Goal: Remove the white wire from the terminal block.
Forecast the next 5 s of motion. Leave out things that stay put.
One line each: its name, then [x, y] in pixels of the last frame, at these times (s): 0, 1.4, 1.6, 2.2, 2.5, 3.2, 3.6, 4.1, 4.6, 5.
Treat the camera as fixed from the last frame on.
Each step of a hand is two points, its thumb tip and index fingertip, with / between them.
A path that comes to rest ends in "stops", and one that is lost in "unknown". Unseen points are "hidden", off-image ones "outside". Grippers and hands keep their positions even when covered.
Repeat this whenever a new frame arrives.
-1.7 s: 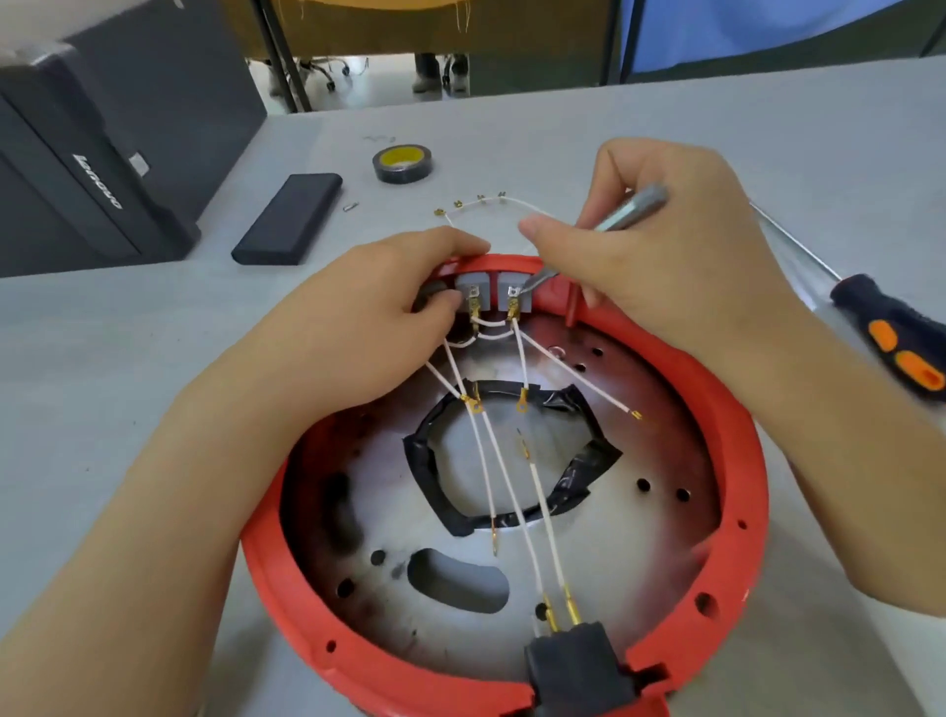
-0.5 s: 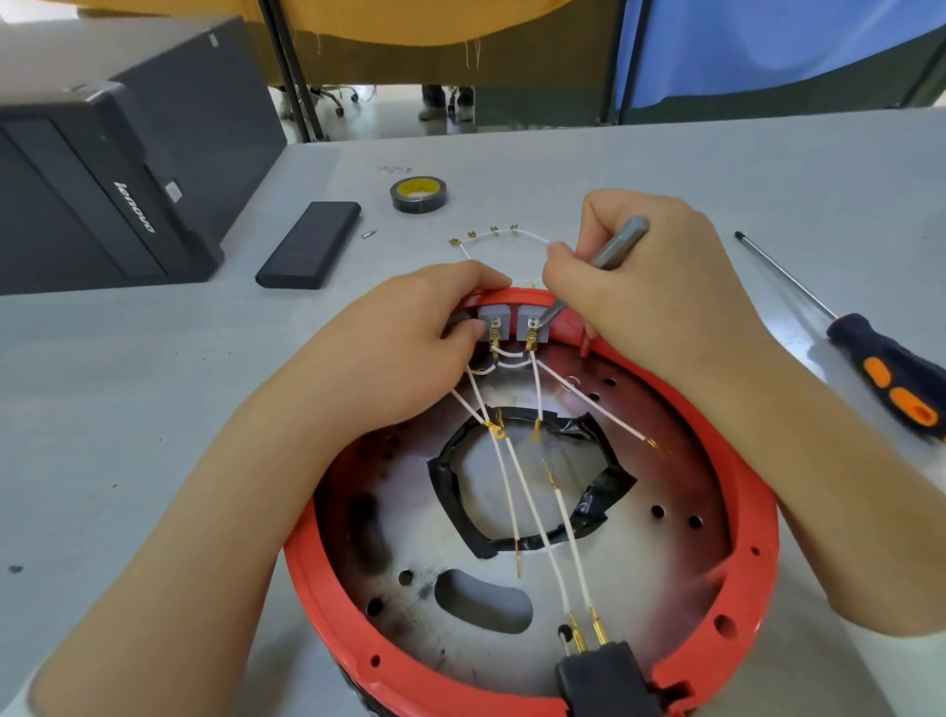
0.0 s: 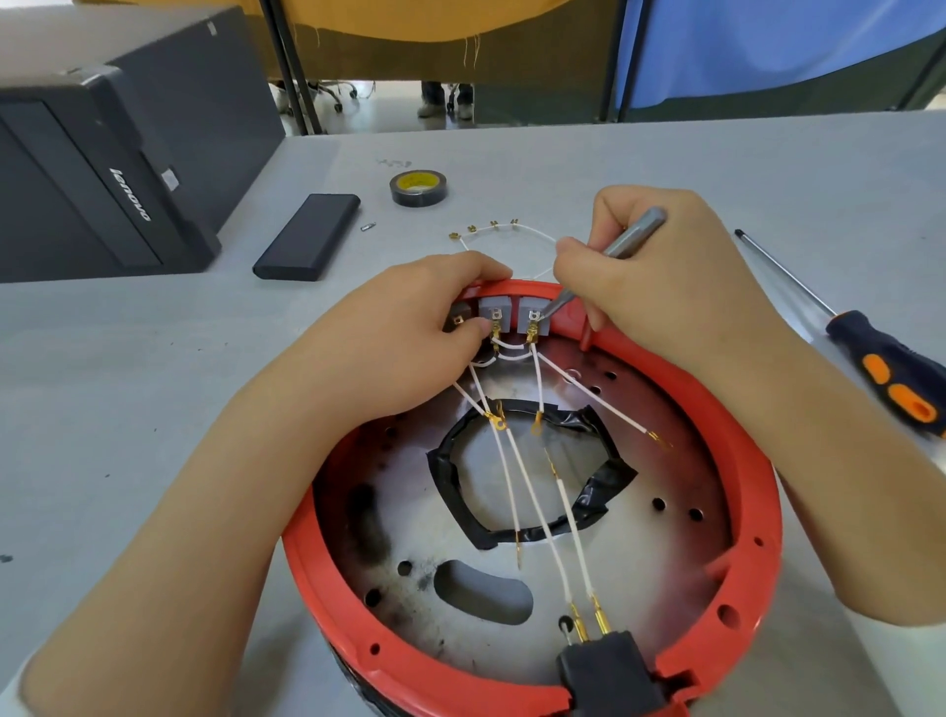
small gray precision screwdriver: [603, 262] [601, 257] [595, 253] [597, 256] [594, 254] [591, 252] [596, 248] [590, 252] [593, 254] [570, 268]
right hand: [563, 250]/[597, 275] [571, 255]/[595, 272] [568, 252]/[599, 273] [569, 250]/[598, 274] [568, 250]/[601, 288] [569, 235]/[600, 263] [578, 222]/[603, 257] [571, 231]/[600, 267] [569, 227]/[596, 260] [555, 248]/[577, 272]

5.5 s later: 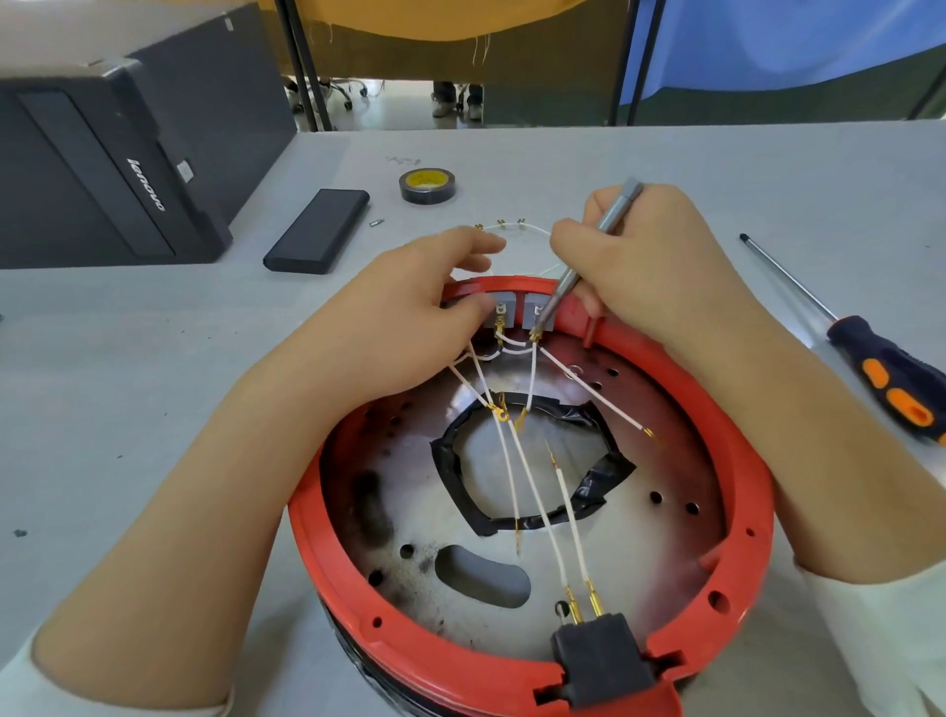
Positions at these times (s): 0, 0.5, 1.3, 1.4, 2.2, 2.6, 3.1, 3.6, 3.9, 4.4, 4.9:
small gray precision screwdriver: [590, 253] [584, 259] [562, 252] [565, 255] [559, 250] [554, 251] [560, 245] [553, 250] [553, 249] [570, 248] [489, 246]
left hand: [490, 289]/[516, 238] [460, 265]/[492, 267] [458, 268]/[490, 271] [460, 270]/[492, 268] [458, 269]/[490, 270] [460, 271]/[488, 270] [460, 268]/[488, 269] [460, 267]/[488, 267] [460, 267]/[488, 263] [460, 268]/[488, 266] [457, 271]/[486, 274]
right hand: [565, 232]/[600, 261] [542, 260]/[571, 269] [524, 251]/[556, 264] [529, 248]/[558, 266] [525, 241]/[559, 258] [512, 246]/[542, 259] [525, 225]/[559, 252] [513, 225]/[555, 253] [503, 234]/[539, 260] [521, 197]/[567, 249] [429, 203]/[494, 265]

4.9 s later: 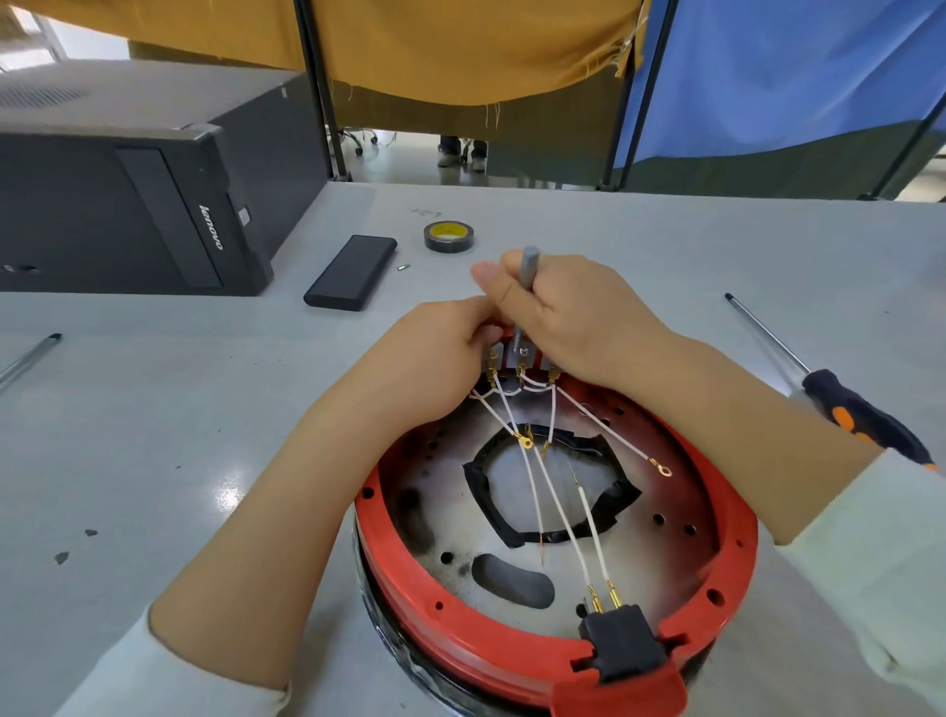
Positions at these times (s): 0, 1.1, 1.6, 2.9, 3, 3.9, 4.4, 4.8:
small gray precision screwdriver: [523, 299] [509, 312] [528, 296] [497, 304] [500, 299] [575, 306] stops
left hand: [490, 317]/[513, 320] [474, 317]/[492, 336] [489, 313]/[514, 319] [472, 320]/[481, 334] [479, 315]/[492, 328] [493, 317]/[517, 314] stops
right hand: [478, 263]/[525, 314] [460, 280]/[515, 320] [484, 261]/[526, 314] [452, 286]/[498, 304] [460, 271]/[506, 308] [536, 288]/[565, 322] [529, 291]/[559, 318] [538, 279]/[563, 317]

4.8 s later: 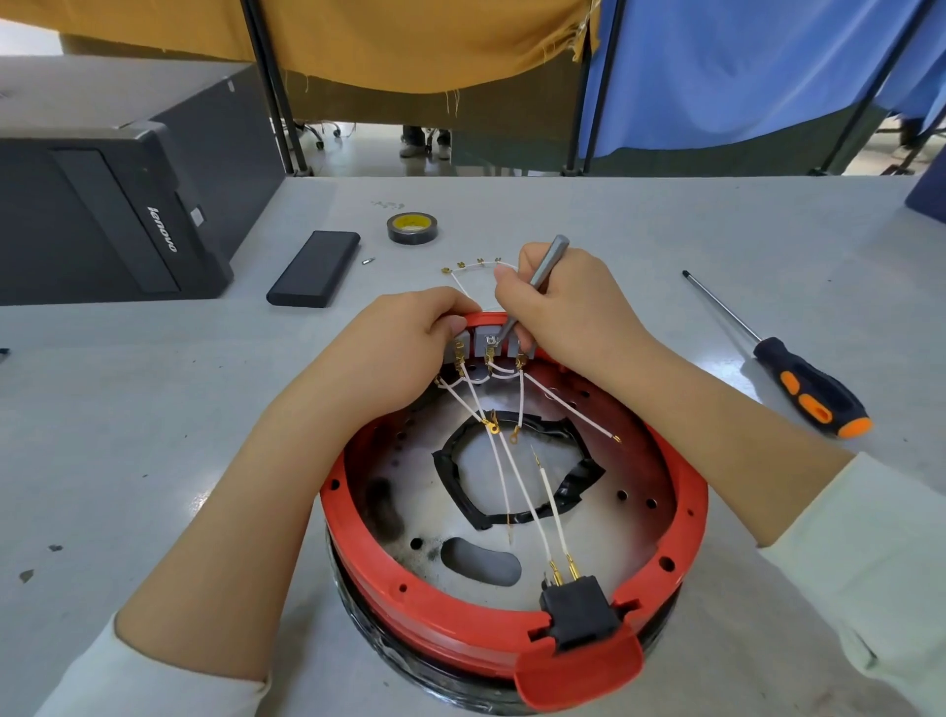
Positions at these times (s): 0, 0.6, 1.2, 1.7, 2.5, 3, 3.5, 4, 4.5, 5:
small gray precision screwdriver: [532, 290] [523, 288] [519, 288] [519, 287] [480, 320] [498, 306] [490, 314] [492, 310] [513, 287] [554, 284]
left hand: [455, 305]/[479, 301] [455, 302]/[480, 300] [455, 301]/[480, 301] [454, 301]/[479, 300] [450, 302]/[454, 337] [455, 305]/[474, 314] [454, 303]/[466, 319] [454, 308]/[464, 314] [454, 303]/[478, 297] [455, 309]/[478, 304]
right hand: [497, 267]/[525, 304] [491, 265]/[521, 302] [490, 266]/[520, 299] [489, 280]/[518, 300] [440, 290]/[479, 308] [454, 275]/[493, 304] [449, 280]/[483, 311] [453, 280]/[484, 320] [475, 248]/[506, 302] [490, 288]/[483, 303]

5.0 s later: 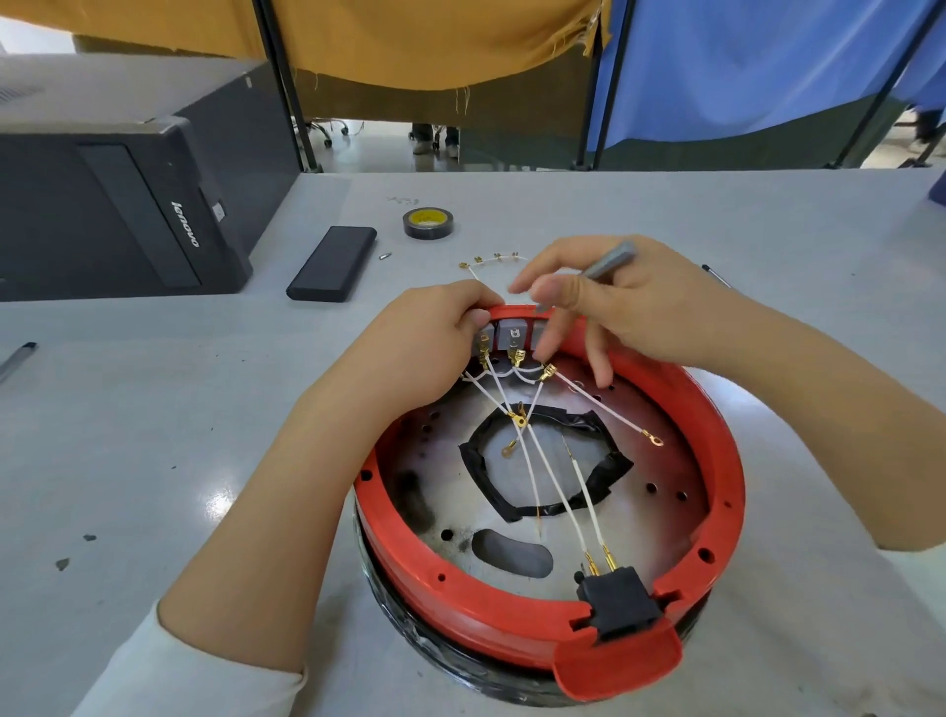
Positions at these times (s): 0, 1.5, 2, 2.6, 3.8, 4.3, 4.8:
small gray precision screwdriver: [585, 275] [612, 305] [612, 328] [562, 241] [611, 317] [599, 278] [586, 307]
round red appliance base: [548, 485] [549, 485] [547, 488] [548, 488] [572, 523] stops
short white wire with brass terminals: [535, 401] [568, 350] [574, 373] [539, 288] [515, 293] stops
left hand: [480, 302]/[501, 298] [479, 306]/[502, 300] [490, 312]/[504, 300] [485, 309]/[506, 299] [506, 324]/[524, 323] [514, 321]/[536, 326] [519, 323]/[543, 323]
right hand: [521, 279]/[512, 295] [608, 307]/[598, 319] [609, 339]/[604, 343] [545, 271]/[540, 257] [564, 330]/[577, 317] [542, 249]/[534, 308] [526, 298]/[573, 311]

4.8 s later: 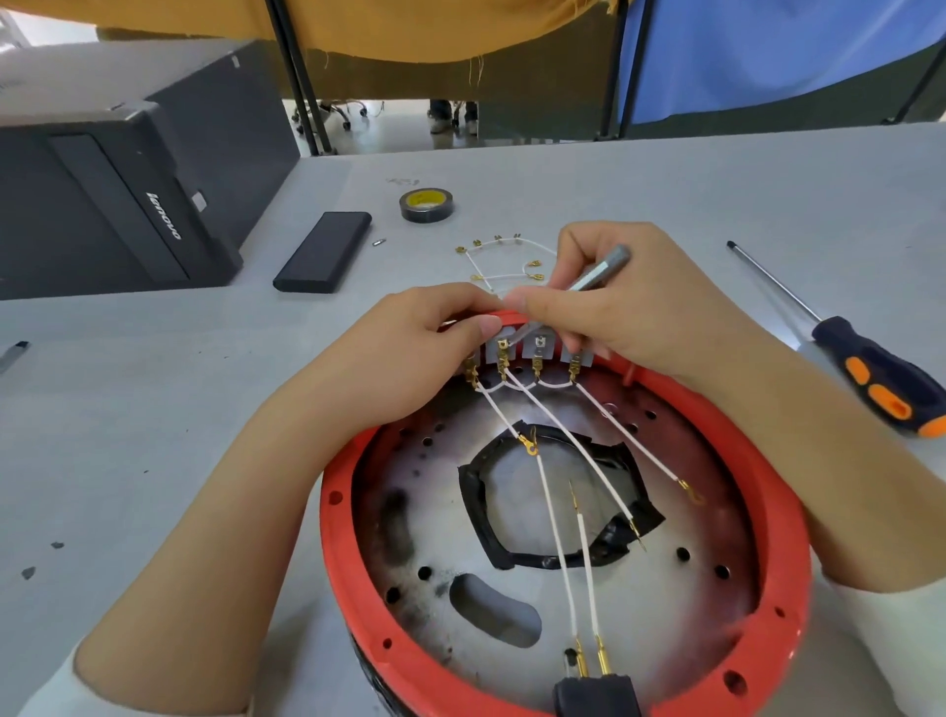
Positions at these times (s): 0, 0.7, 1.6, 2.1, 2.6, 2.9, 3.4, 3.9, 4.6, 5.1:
small gray precision screwdriver: [571, 294] [573, 295] [557, 285] [559, 273] [491, 300] [485, 299] [486, 287] [481, 299] [488, 285] [482, 286]
round red appliance base: [563, 537] [563, 528] [563, 516] [566, 514] stops
left hand: [500, 313]/[527, 313] [500, 311]/[524, 317] [495, 310]/[520, 313] [494, 308]/[519, 313] [475, 292]/[495, 335] [472, 298]/[495, 330] [473, 301]/[506, 322] [470, 303]/[497, 321] [475, 297]/[511, 319] [471, 301]/[503, 319]
right hand: [502, 285]/[557, 299] [518, 273]/[566, 303] [511, 269]/[551, 290] [514, 211]/[530, 285] [439, 273]/[495, 294] [427, 276]/[482, 294] [435, 261]/[491, 307] [427, 273]/[475, 304] [439, 250]/[491, 304] [431, 255]/[485, 303]

